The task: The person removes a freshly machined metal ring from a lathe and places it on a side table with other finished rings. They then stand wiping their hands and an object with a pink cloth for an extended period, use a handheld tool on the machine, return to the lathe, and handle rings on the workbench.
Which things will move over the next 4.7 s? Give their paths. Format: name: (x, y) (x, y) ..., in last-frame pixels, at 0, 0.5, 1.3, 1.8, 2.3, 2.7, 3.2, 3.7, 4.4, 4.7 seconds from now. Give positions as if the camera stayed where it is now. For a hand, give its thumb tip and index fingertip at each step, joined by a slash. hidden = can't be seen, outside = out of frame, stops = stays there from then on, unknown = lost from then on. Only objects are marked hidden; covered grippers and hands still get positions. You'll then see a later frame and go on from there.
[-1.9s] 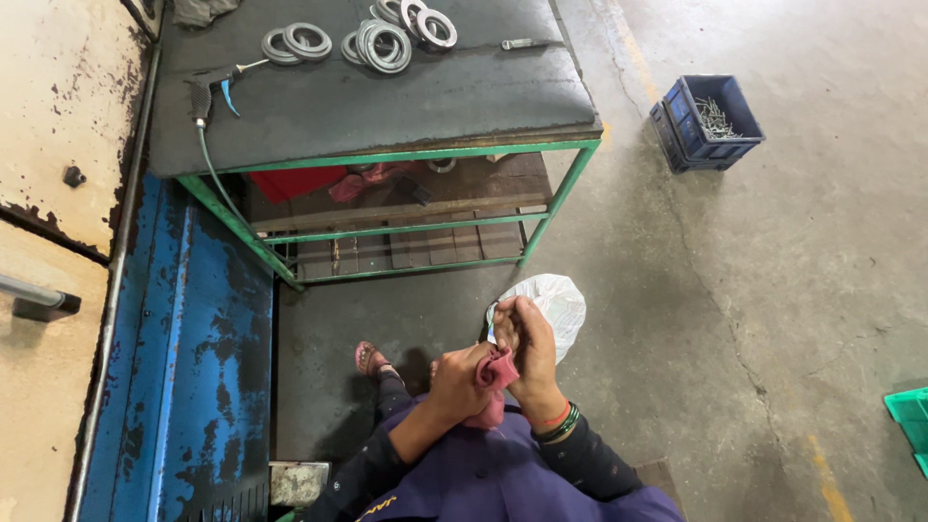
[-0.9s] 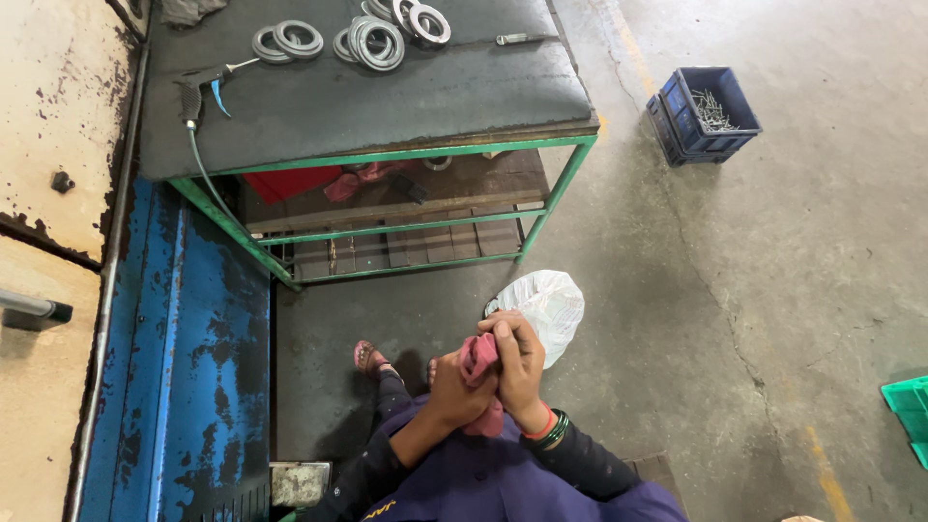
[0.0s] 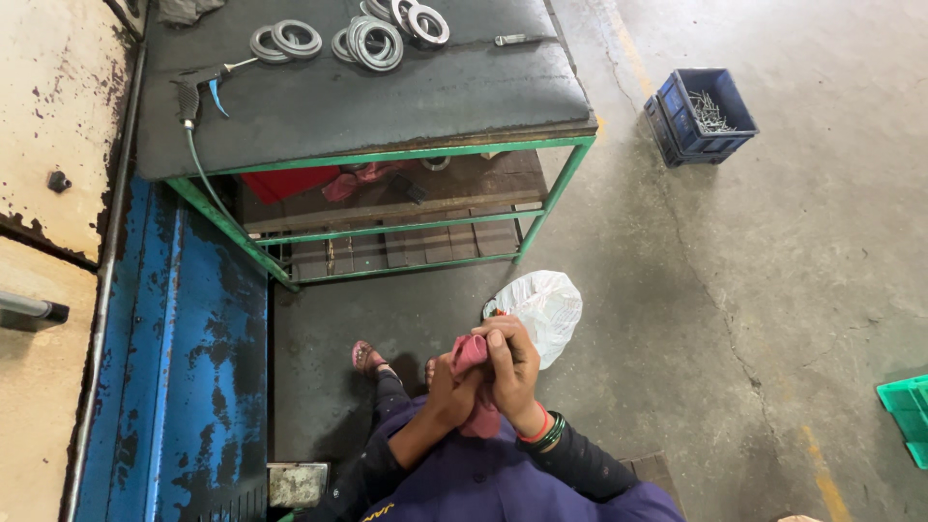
pink cloth: (471, 362) (471, 362) (468, 365) (468, 362) (468, 362) (469, 362) (469, 373) (469, 374) (473, 420) (473, 422)
right hand: (495, 335)/(481, 334) (496, 334)/(483, 333) (490, 342)/(478, 339) (488, 339)/(477, 338) (486, 339)/(476, 337) (487, 341)/(478, 339) (479, 345)/(472, 340) (479, 343)/(471, 341) (469, 357)/(468, 351) (467, 357)/(454, 348)

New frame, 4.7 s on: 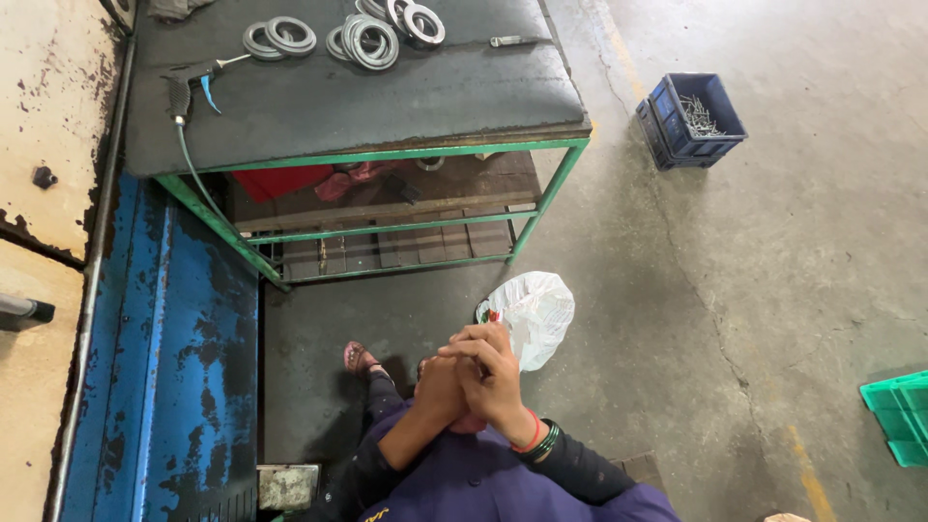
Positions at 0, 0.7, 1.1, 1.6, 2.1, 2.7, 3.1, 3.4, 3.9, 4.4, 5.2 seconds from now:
pink cloth: (467, 422) (467, 420) (468, 415) (483, 389) (485, 391) (454, 356) (461, 357) (471, 349) (455, 421) (444, 329) (426, 325)
left hand: (488, 376)/(481, 371) (485, 362)/(481, 357) (484, 373)/(487, 363) (497, 371)/(488, 343) (490, 372)/(484, 355) (444, 331)/(441, 320) (468, 339)/(471, 317) (488, 370)/(487, 351) (475, 385)/(470, 366) (465, 354)/(480, 345) (423, 347)/(419, 326)
right hand: (462, 358)/(449, 348) (465, 349)/(458, 343) (459, 366)/(453, 349) (494, 336)/(486, 324) (487, 330)/(489, 329) (469, 345)/(470, 332) (465, 352)/(471, 337) (467, 350)/(476, 330) (458, 355)/(456, 337) (450, 340)/(454, 328) (440, 343)/(441, 334)

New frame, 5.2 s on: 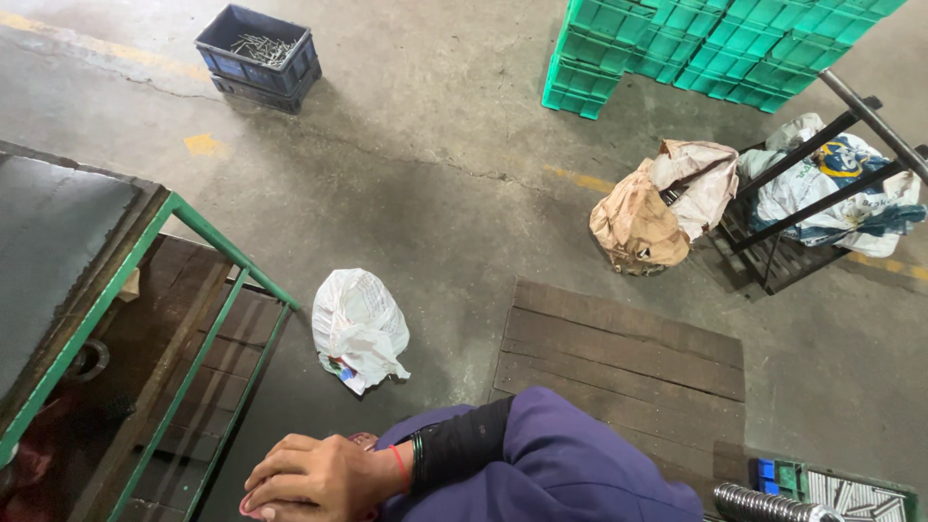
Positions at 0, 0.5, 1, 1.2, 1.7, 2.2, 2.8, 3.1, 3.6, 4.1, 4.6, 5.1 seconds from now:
pink cloth: (249, 507) (256, 512) (261, 514) outside outside outside (351, 501) (327, 491) (324, 490) (334, 488) (306, 486) (321, 478)
left hand: (284, 504)/(258, 499) (284, 501)/(256, 497) (334, 460)/(311, 444) (350, 481)/(323, 466) (352, 469)/(332, 455) (368, 482)/(340, 464) (335, 461)/(346, 457) (349, 459)/(351, 475) (353, 460)/(342, 457) (353, 447)/(350, 440) (353, 446)/(347, 435) (359, 447)/(356, 454)
right hand: (265, 518)/(258, 510) (271, 516)/(261, 513) (279, 514)/(260, 514) (283, 513)/(264, 515) (299, 500)/(275, 508) (323, 512)/(295, 514) (298, 461)/(294, 479) (292, 461)/(286, 473) (294, 456)/(291, 470) (290, 467)/(288, 476) (302, 485)/(292, 497) (299, 438)/(290, 461)

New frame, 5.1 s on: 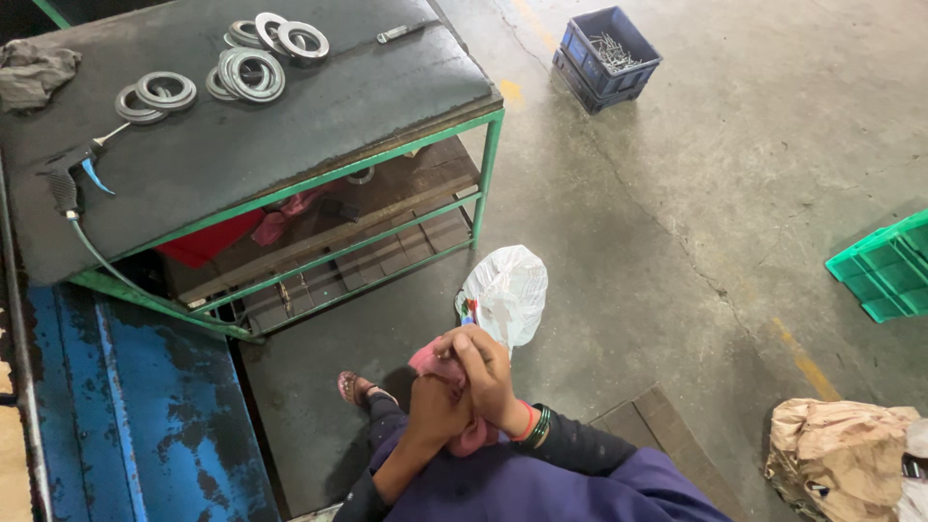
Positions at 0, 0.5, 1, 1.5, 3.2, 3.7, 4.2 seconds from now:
pink cloth: (442, 377) (428, 377) (377, 346) (359, 296) hidden hidden hidden
left hand: (473, 385)/(466, 386) (453, 366)/(453, 379) (387, 342)/(416, 324) (36, 430)/(45, 439) outside outside outside
right hand: (462, 338)/(443, 346) (443, 347)/(427, 347) (406, 372)/(390, 332) (360, 246)/(349, 262) (97, 123)/(101, 107) unknown

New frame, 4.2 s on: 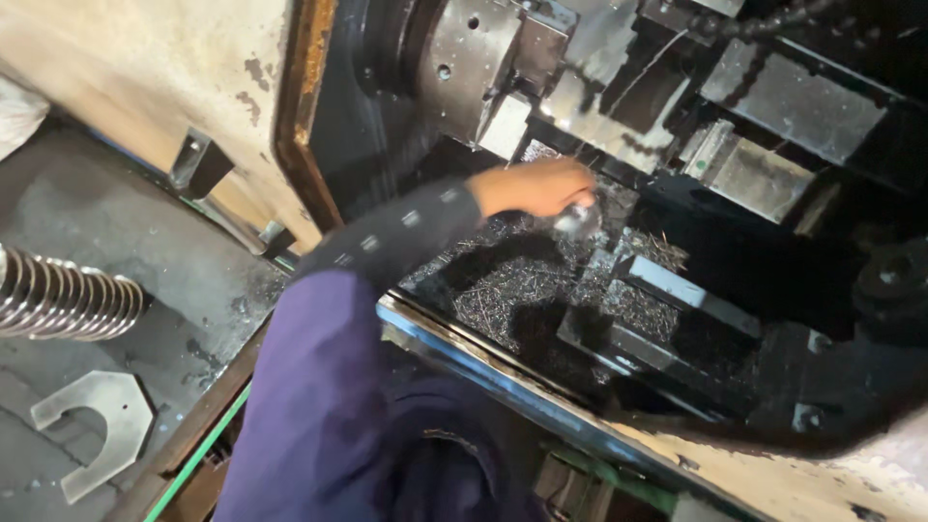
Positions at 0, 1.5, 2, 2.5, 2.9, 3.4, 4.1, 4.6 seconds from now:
cream sliding lathe door with handle: (160, 87) (156, 65) (161, 83) (174, 91) (188, 83) (217, 73) (358, 118) (492, 176)
shiny machined metal ring: (577, 219) (207, 260) (214, 256) (221, 256) hidden hidden (329, 296) (502, 409)
dull grey metal ring: hidden (549, 102) (550, 103) (551, 111) (555, 112) (570, 103) hidden hidden
left hand: (590, 202)/(583, 194) (197, 192)/(158, 211) (205, 183)/(168, 197) (212, 185)/(176, 201) (228, 179)/(191, 187) (237, 170)/(257, 197) (320, 209)/(322, 226) (561, 345)/(531, 325)

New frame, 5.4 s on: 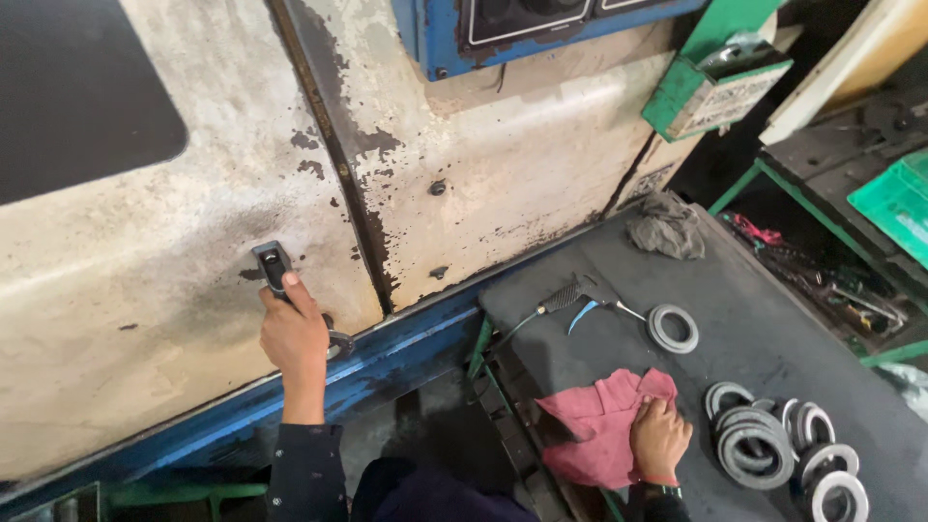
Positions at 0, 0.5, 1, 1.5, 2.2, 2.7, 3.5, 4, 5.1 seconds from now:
pink cloth: (602, 428) (606, 416) hidden hidden hidden hidden (623, 423) (600, 402) (535, 412)
cream sliding lathe door with handle: (167, 239) (145, 280) stops
shiny machined metal ring: (336, 345) (326, 401) outside outside outside outside hidden hidden hidden
left hand: (293, 276)/(284, 294) (281, 349)/(283, 360) outside outside outside outside (302, 457)/(297, 440) (456, 352)/(459, 340) (502, 417)/(520, 385)
right hand: (646, 377)/(656, 395) (615, 376)/(659, 388) outside outside outside outside (554, 412)/(588, 396) (612, 382)/(622, 376) (506, 431)/(494, 394)

